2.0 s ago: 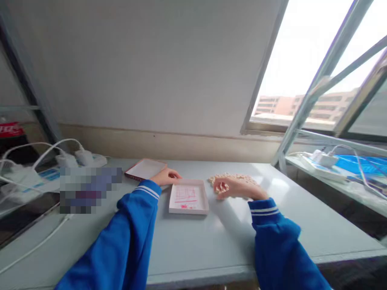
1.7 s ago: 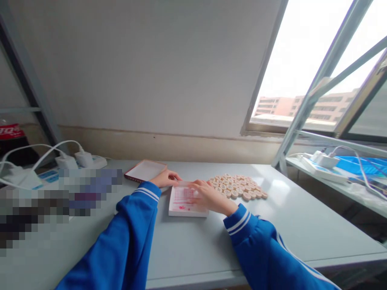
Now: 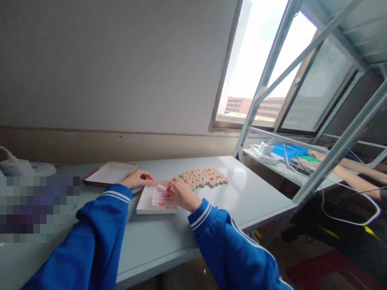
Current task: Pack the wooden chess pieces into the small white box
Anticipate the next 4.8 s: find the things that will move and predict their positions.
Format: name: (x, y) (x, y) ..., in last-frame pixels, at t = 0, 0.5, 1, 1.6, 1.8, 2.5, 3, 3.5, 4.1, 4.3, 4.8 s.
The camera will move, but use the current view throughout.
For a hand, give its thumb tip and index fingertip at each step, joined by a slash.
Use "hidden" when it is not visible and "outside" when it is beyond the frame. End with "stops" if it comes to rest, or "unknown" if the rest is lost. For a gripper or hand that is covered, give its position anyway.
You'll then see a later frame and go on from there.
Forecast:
folded white and red chessboard sheet: (163, 197) (200, 203) (201, 204) (156, 192) (156, 193) (154, 198) stops
round wooden chess piece: hidden hidden hidden hidden hidden hidden hidden (192, 187) (183, 182) (157, 186) (153, 189)
left hand: (153, 183)/(153, 182) (152, 180)/(151, 181) (146, 165)/(147, 171) (156, 168)/(156, 172) (159, 179)/(158, 176) (154, 188)/(158, 179) (156, 186)/(158, 179) (153, 189)/(159, 180) (157, 178)/(160, 179) (158, 177)/(161, 181) (155, 194)/(163, 184)
right hand: (169, 191)/(167, 193) (204, 196)/(200, 190) (205, 201)/(200, 193) (165, 187)/(163, 185) (166, 190)/(162, 183) (187, 184)/(189, 180) (195, 191)/(190, 185) (195, 191)/(191, 184) (181, 188)/(180, 183) (157, 194)/(157, 189) (190, 186)/(185, 184)

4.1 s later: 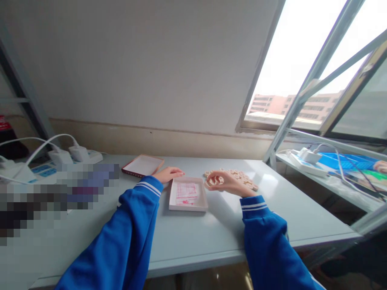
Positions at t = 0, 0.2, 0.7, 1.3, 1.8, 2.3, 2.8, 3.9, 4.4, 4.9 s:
round wooden chess piece: (209, 182) (183, 182) (179, 184) hidden hidden hidden hidden hidden hidden hidden
round wooden chess piece: hidden hidden (210, 180) (206, 178) (187, 185) stops
round wooden chess piece: hidden hidden hidden hidden hidden (210, 179) (201, 178) (196, 184) stops
round wooden chess piece: hidden hidden hidden hidden hidden hidden hidden hidden (209, 180) (200, 185)
left hand: (183, 174)/(185, 175) (185, 173)/(186, 177) (181, 190)/(188, 180) (185, 188)/(189, 179) (189, 189)/(189, 183) (188, 189)/(189, 182) (187, 189)/(189, 182) (194, 188)/(191, 182) stops
right hand: (207, 187)/(206, 182) (183, 190)/(183, 185) (216, 187)/(211, 184) (205, 182)/(205, 179) (202, 179)/(199, 176) (210, 176)/(210, 174) (201, 180)/(201, 176) (205, 175)/(207, 175) (211, 178)/(210, 179) (200, 187)/(201, 183)

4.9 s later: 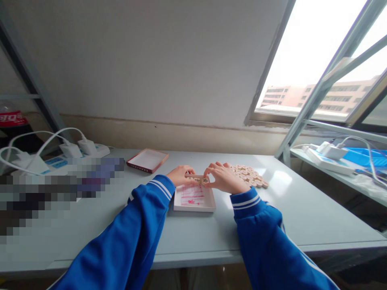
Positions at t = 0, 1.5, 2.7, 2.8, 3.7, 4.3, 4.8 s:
round wooden chess piece: hidden hidden (215, 173) (211, 168) (192, 183) hidden hidden
round wooden chess piece: hidden hidden hidden hidden (215, 170) (210, 173) (199, 183)
left hand: (198, 183)/(195, 178) (190, 172)/(186, 174) (194, 181)/(192, 174) (194, 177)/(191, 174) (197, 184)/(193, 173) (196, 184)/(193, 173) (199, 178)/(193, 166)
right hand: (204, 183)/(206, 179) (187, 185)/(185, 182) (215, 172)/(215, 171) (211, 170)/(212, 168) (218, 171)/(218, 169) (209, 175)/(211, 172) (202, 186)/(204, 183)

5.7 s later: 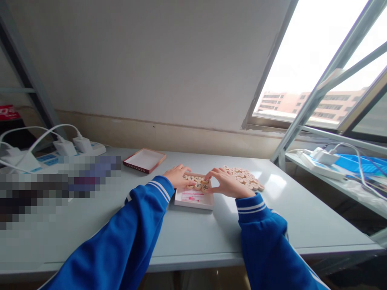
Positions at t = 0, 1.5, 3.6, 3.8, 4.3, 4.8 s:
left hand: (195, 183)/(191, 172) (184, 170)/(185, 172) (190, 183)/(190, 169) (190, 183)/(190, 169) (191, 183)/(190, 170) (188, 177)/(189, 169)
right hand: (207, 190)/(207, 183) (223, 187)/(223, 184) unknown

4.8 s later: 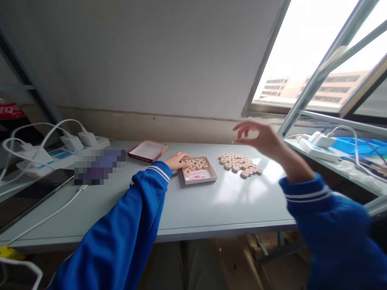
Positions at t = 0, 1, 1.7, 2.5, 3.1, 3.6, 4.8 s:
round wooden chess piece: hidden hidden hidden (228, 166) (207, 166) (205, 173) hidden
left hand: (190, 165)/(190, 158) (191, 166)/(192, 158) (193, 167)/(192, 158) (194, 170)/(192, 157) stops

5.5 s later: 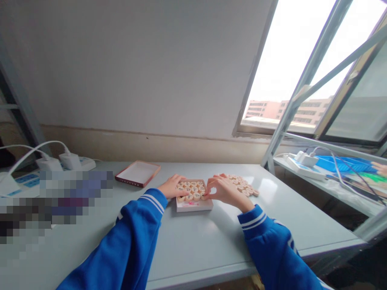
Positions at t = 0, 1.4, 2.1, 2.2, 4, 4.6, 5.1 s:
round wooden chess piece: hidden hidden (218, 181) (218, 182) (192, 201) hidden hidden
round wooden chess piece: hidden hidden hidden hidden hidden (222, 183) (215, 187)
left hand: (188, 194)/(187, 181) (186, 189)/(187, 181) (187, 188)/(186, 180) (187, 188)/(186, 180) (187, 191)/(186, 180) stops
right hand: (204, 196)/(208, 197) (184, 205)/(183, 205) (219, 180)/(217, 182) (219, 181)/(217, 183) (192, 202)/(197, 206) (223, 184)/(224, 182) (214, 188)/(216, 186)

